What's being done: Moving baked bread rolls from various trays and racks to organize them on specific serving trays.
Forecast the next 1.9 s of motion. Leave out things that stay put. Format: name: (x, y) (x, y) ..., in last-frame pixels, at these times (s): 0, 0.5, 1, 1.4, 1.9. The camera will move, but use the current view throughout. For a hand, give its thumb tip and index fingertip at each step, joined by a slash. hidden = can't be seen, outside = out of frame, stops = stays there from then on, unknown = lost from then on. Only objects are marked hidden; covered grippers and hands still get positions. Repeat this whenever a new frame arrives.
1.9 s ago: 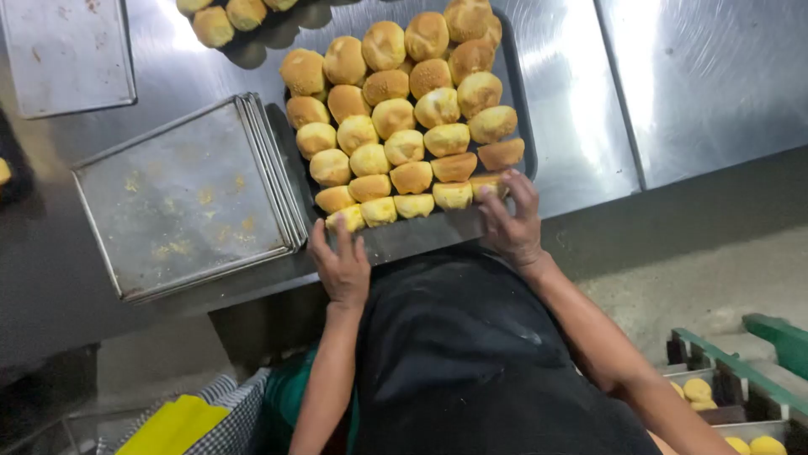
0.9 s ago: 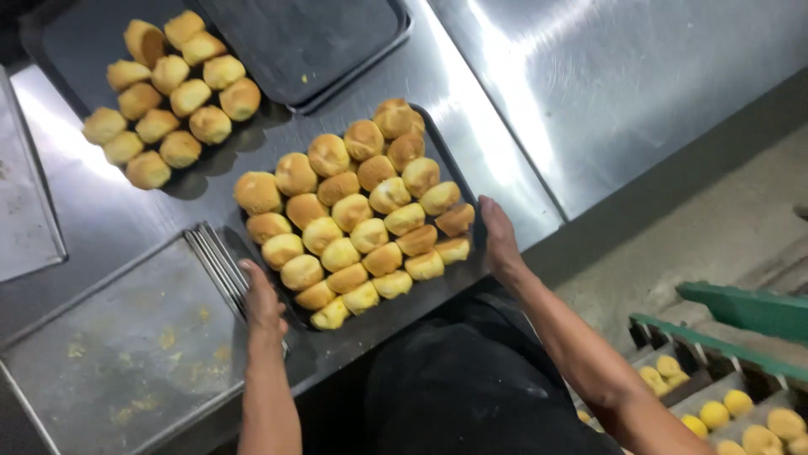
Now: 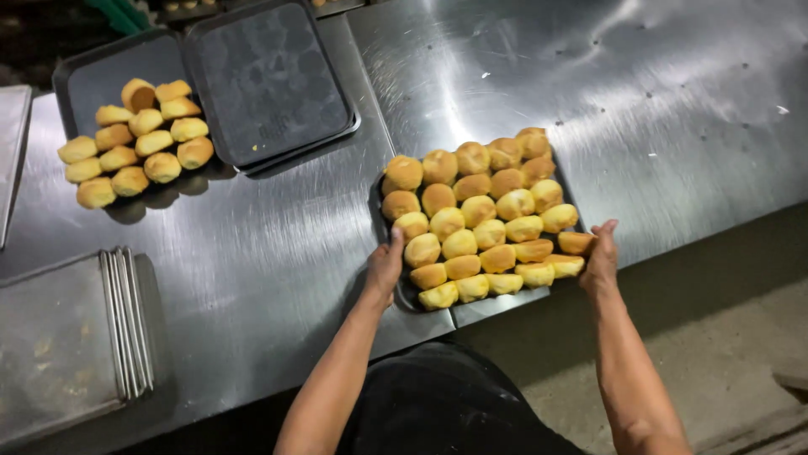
dark serving tray full of rolls: (480, 222) (475, 176) (476, 150) (484, 150) (484, 150)
left hand: (395, 231)/(403, 255) (390, 236)/(378, 230) (451, 266)/(430, 224) (446, 250)/(471, 223) (433, 271)/(424, 233)
right hand: (615, 222)/(589, 225) (598, 186)/(591, 176) (573, 171)/(578, 149) (559, 182)/(573, 154) (583, 187)/(603, 166)

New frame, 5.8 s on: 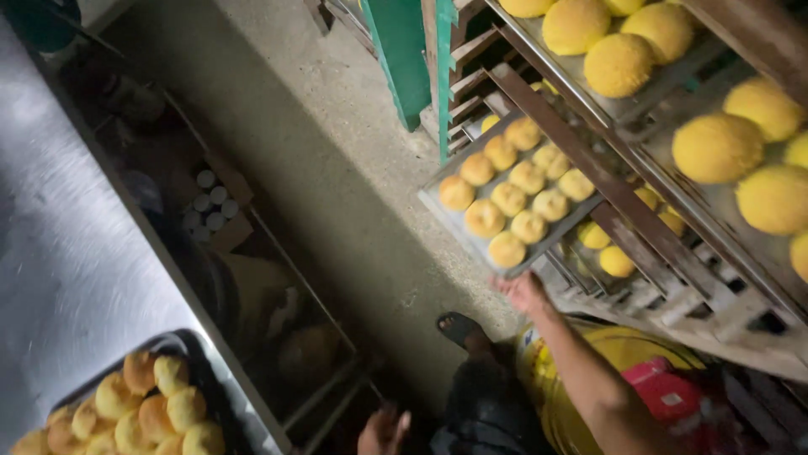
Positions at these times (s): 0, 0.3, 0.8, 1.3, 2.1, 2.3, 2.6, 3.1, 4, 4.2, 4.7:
dark serving tray full of rolls: (126, 417) (126, 417) (126, 417) (126, 417) (126, 417) (126, 417) outside outside outside stops
metal baking sheet: (511, 192) (404, 362) outside outside outside stops
row of five browned rolls: (492, 158) (378, 316) outside outside outside outside outside outside outside outside outside
row of five golden rolls: (524, 181) (423, 325) outside outside outside stops
row of five golden rolls: (549, 205) (460, 362) outside outside outside stops
right hand: (499, 279)/(500, 256) (466, 411)/(454, 376) (440, 433)/(422, 435) outside outside outside (59, 412)/(98, 402) outside outside outside outside

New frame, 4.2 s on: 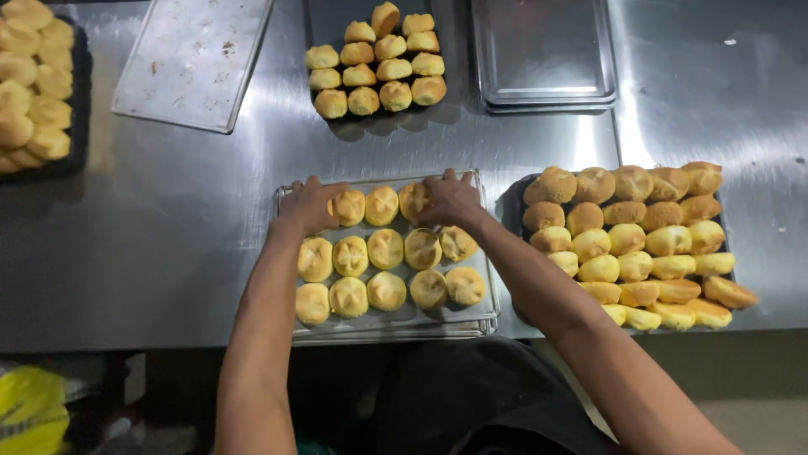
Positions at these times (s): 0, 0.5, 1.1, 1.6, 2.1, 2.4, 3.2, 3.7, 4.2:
row of five browned rolls: (381, 205) (361, 243) (561, 223) (587, 210) (586, 201) (617, 206) (536, 215) stops
row of five golden rolls: (385, 249) (385, 249) (385, 249) (385, 249) (385, 249) (385, 249) (368, 249) (420, 269) (561, 260)
left hand: (336, 229)/(345, 186) (323, 281)/(325, 241) (470, 249)/(478, 210) (501, 224)/(521, 189) (492, 226)/(485, 185) (506, 245)/(498, 194) (330, 277)/(345, 237) (373, 307)/(372, 270) (508, 285)/(514, 254)
right hand: (418, 227)/(427, 184) (389, 243)/(380, 213) (556, 241)/(565, 204) (611, 235)/(621, 192) (621, 223)/(635, 185) (635, 235)/(667, 196) (405, 262)/(405, 223) (451, 283)/(442, 245) (587, 274)/(591, 229)

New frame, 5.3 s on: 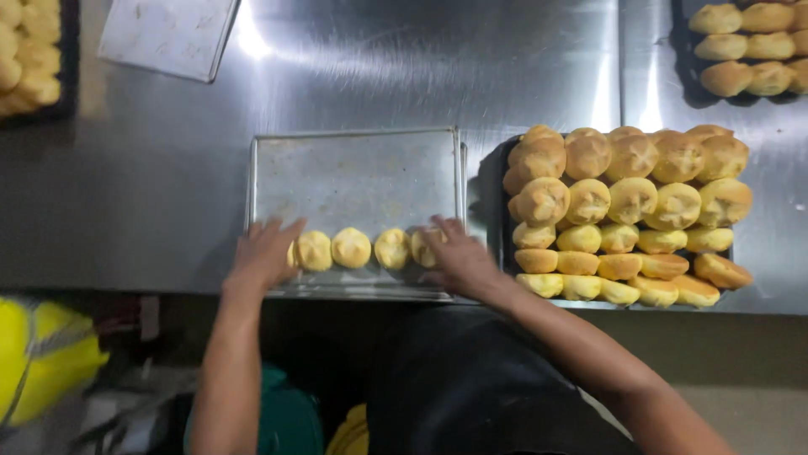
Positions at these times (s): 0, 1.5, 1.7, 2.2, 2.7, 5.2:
row of five golden rolls: (352, 249) (593, 248) (601, 249) (688, 327) stops
left hand: (301, 271)/(309, 217) (555, 275)/(578, 241) (571, 289)/(596, 240) (676, 334)/(694, 307) (687, 433)/(711, 416) (618, 419)/(611, 432)
right hand: (425, 275)/(421, 227) (645, 274)/(658, 233) (659, 282)/(680, 238) (745, 402)/(785, 393) outside unknown

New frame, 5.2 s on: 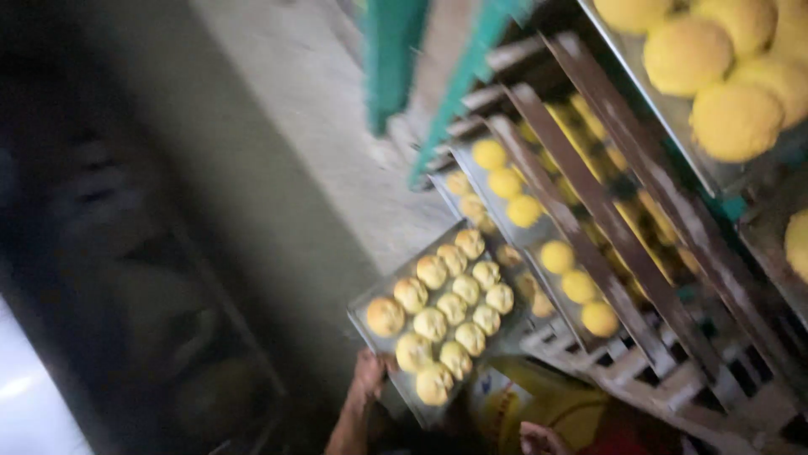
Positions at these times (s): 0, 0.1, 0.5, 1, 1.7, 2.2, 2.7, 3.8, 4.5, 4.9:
metal baking sheet: (438, 322) (435, 350) (434, 423) outside hidden hidden hidden hidden hidden hidden
row of five pale rolls: (470, 339) (470, 356) (483, 366) outside outside outside outside outside outside outside
left hand: (377, 347)/(391, 360) (379, 377)/(391, 384) outside outside outside outside outside outside outside outside

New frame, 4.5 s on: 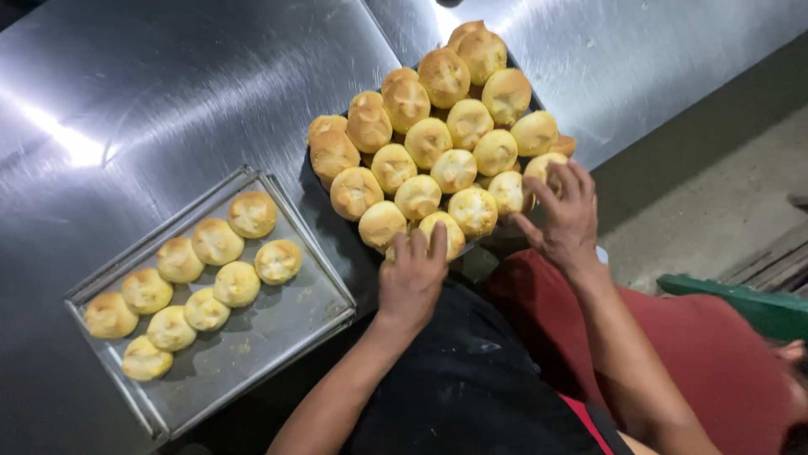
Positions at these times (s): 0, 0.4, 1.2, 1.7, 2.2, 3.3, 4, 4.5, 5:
dark serving tray full of rolls: (436, 149) (436, 149) (457, 172) (469, 181) (465, 188) (324, 41) (238, 30) outside outside
row of five browned rolls: (407, 101) (407, 101) (407, 101) (407, 101) (407, 101) outside outside outside outside
row of five golden rolls: (428, 140) (428, 140) (428, 140) (428, 140) (428, 140) outside outside outside outside
row of five golden rolls: (453, 169) (453, 169) (453, 169) (453, 169) (453, 169) (319, 40) (237, 20) outside outside
row of five pale rolls: (473, 211) (485, 203) (490, 226) (490, 226) (490, 226) (368, 119) (271, 80) outside outside
left hand: (437, 257)/(437, 220) (423, 281)/(409, 242) (367, 254)/(368, 247) (357, 220)/(367, 225) (349, 200)/(367, 212) (219, 92)/(249, 96) (173, 115)/(200, 126) (136, 155)/(151, 154) (406, 226)/(389, 215)
right hand: (517, 218)/(528, 181) (463, 249)/(462, 218) (609, 133)/(578, 154) (611, 146)/(581, 176) (602, 168)/(578, 207) (552, 17)/(507, 66) outside/(399, 36) (439, 26)/(440, 30) (611, 117)/(633, 102)

